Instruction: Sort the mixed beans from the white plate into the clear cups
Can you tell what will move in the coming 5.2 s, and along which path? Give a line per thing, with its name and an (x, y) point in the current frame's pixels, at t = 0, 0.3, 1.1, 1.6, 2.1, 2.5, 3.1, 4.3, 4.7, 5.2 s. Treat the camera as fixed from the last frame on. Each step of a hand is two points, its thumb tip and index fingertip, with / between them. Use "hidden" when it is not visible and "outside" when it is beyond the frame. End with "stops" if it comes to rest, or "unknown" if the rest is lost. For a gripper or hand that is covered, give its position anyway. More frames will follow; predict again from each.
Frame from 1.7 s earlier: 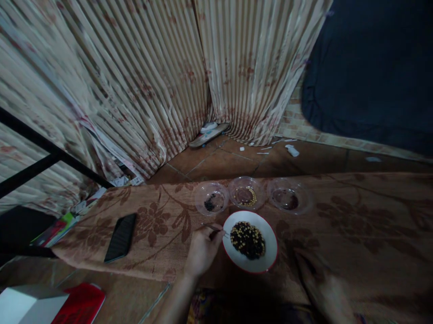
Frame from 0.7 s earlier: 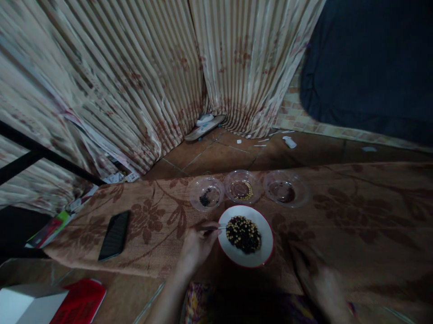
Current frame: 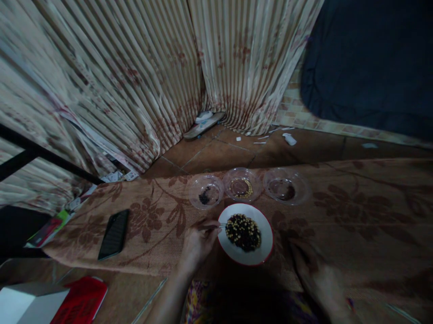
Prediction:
metal tweezers: (213, 227) (212, 226) (219, 187) (214, 221) (213, 228) (214, 228) (215, 228) (191, 212) (215, 227) (215, 225)
left hand: (218, 228)/(222, 228) (219, 228)/(222, 229) (227, 189)/(230, 191) (220, 221)/(221, 220) (218, 229)/(221, 230) (219, 230)/(222, 229) (219, 229)/(222, 229) (206, 210)/(206, 208) (223, 228)/(227, 227) (223, 228)/(227, 227)
right hand: (295, 249)/(288, 241) (296, 249)/(288, 242) (295, 249)/(286, 242) (295, 249)/(288, 242) (295, 249)/(287, 243) (294, 249)/(288, 242) (294, 249)/(287, 242) (300, 258)/(287, 245) (296, 252)/(289, 243) (296, 252)/(289, 243)

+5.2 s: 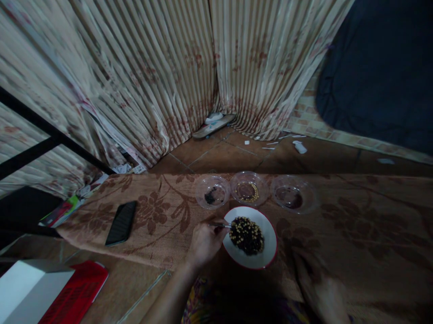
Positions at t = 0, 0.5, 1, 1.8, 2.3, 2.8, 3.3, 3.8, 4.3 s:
metal tweezers: (220, 225) (220, 224) (219, 224) (219, 223) (204, 211) (197, 200) (218, 222) stops
left hand: (228, 228)/(231, 228) (228, 226)/(231, 228) (227, 226)/(230, 228) (227, 226)/(230, 229) (216, 211)/(217, 210) (209, 202)/(207, 202) (224, 225)/(227, 225) stops

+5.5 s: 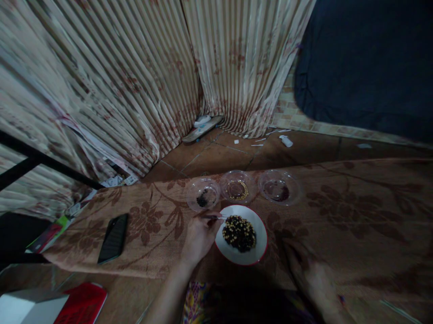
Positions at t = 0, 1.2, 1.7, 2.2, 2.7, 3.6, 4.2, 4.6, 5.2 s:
metal tweezers: (213, 217) (213, 222) (210, 222) (217, 189) (213, 214) (214, 223) (214, 227) (216, 230) (216, 231)
left hand: (221, 219)/(224, 218) (219, 224)/(222, 223) (217, 223)/(221, 224) (226, 193)/(229, 194) (221, 216)/(224, 215) (221, 225)/(222, 224) (220, 226)/(222, 225) stops

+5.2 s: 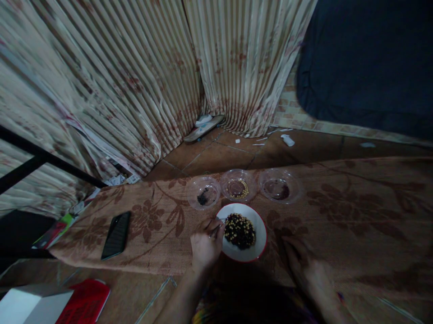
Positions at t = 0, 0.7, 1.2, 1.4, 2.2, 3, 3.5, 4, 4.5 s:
metal tweezers: (216, 229) (246, 185) (264, 176) (239, 187) (215, 226) (217, 222) (217, 223) (212, 221) (237, 187)
left hand: (221, 225)/(223, 226) (258, 187)/(261, 190) (271, 179)/(271, 182) (252, 188)/(252, 188) (222, 224)/(225, 223) (224, 221)/(227, 222) (224, 221)/(227, 224) (221, 218)/(223, 222) (252, 187)/(253, 191)

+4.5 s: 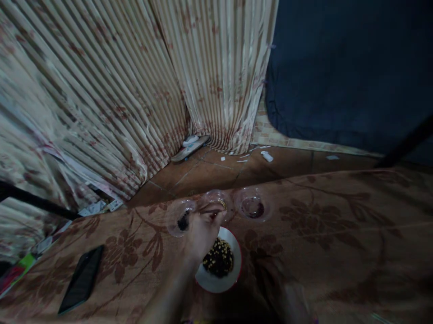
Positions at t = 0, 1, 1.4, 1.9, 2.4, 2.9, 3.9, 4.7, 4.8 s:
metal tweezers: (210, 212) (192, 247) (195, 244) (196, 245) (196, 244) (195, 246) (196, 247) (190, 239) (196, 233)
left hand: (223, 211)/(226, 214) (199, 245)/(201, 246) (203, 243)/(207, 244) (204, 243)/(208, 245) (203, 242)/(207, 246) (203, 244)/(207, 245) (203, 245)/(207, 249) (200, 238)/(203, 242) (204, 232)/(207, 236)

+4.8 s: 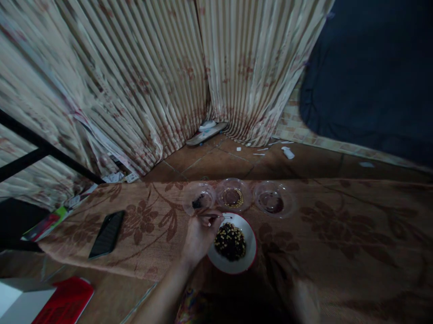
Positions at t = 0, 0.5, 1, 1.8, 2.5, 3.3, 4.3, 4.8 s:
metal tweezers: (213, 215) (257, 185) (202, 221) (212, 225) (211, 224) (211, 224) (208, 225) (205, 222)
left hand: (221, 216)/(223, 220) (268, 191)/(270, 192) (215, 224)/(216, 223) (219, 226)/(222, 227) (219, 225)/(222, 228) (220, 225)/(223, 229) (218, 226)/(220, 229) (216, 225)/(219, 229)

